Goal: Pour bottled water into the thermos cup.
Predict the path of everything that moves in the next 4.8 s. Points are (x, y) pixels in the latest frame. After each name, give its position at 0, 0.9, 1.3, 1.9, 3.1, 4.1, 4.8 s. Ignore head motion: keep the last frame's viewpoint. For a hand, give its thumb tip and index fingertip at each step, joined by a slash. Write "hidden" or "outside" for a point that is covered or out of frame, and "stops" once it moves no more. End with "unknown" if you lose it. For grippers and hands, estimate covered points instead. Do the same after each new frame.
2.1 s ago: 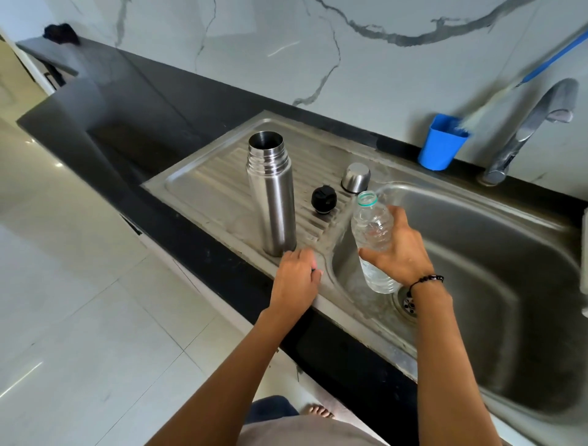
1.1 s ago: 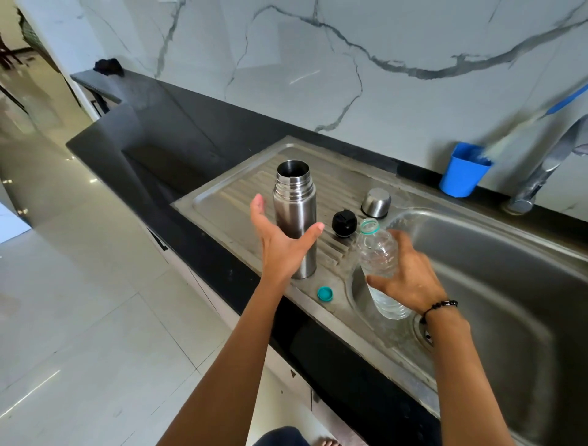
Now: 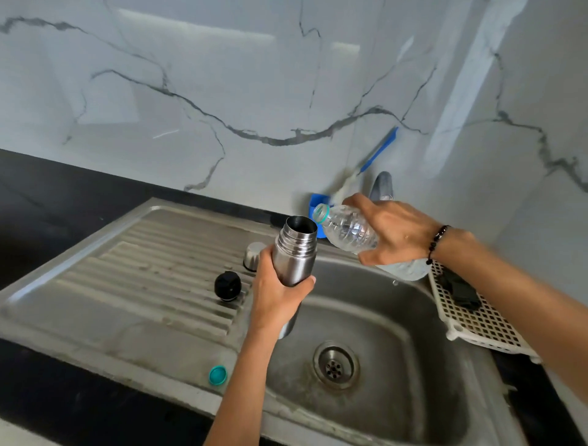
stainless steel thermos: (290, 274) (292, 283) (293, 286) (293, 287) stops
clear plastic water bottle: (372, 242) (377, 244) (379, 245) (382, 244) (383, 242) (385, 236) (385, 236)
left hand: (314, 279)/(284, 247) (315, 289)/(282, 254) (315, 291)/(282, 256) (316, 293)/(284, 260) stops
right hand: (355, 252)/(344, 199) (360, 255)/(344, 206) (362, 255)/(345, 206) (364, 255)/(347, 207) (364, 254)/(347, 206) (368, 247)/(349, 201) (367, 247)/(349, 201)

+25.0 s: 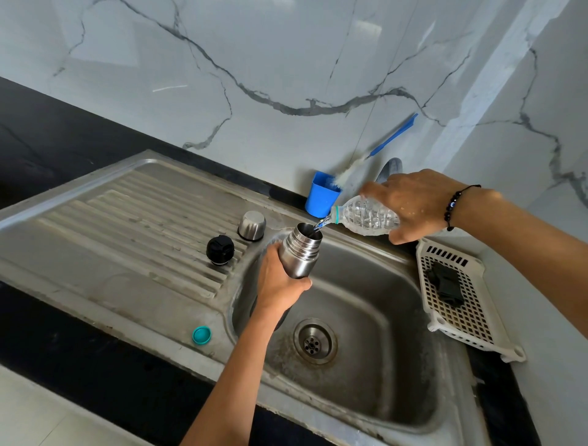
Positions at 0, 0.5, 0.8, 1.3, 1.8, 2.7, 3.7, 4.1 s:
stainless steel thermos: (293, 271) (293, 271) (294, 270) (296, 270) (297, 270) (297, 271) (264, 257) (180, 249)
clear plastic water bottle: (401, 213) (398, 211) (396, 209) (394, 207) (393, 203) (393, 200) (334, 254) (284, 256)
left hand: (312, 284)/(288, 248) (311, 285)/(289, 248) (313, 284)/(290, 248) (315, 284)/(292, 248) (316, 284)/(293, 247) (313, 287)/(295, 251) (288, 279)/(263, 232) (211, 269)/(174, 220)
right hand: (383, 231)/(363, 189) (377, 229)/(354, 186) (373, 228)/(350, 184) (371, 227)/(345, 185) (372, 223)/(342, 182) (370, 223)/(331, 187) (315, 269)/(331, 220) (266, 274)/(278, 222)

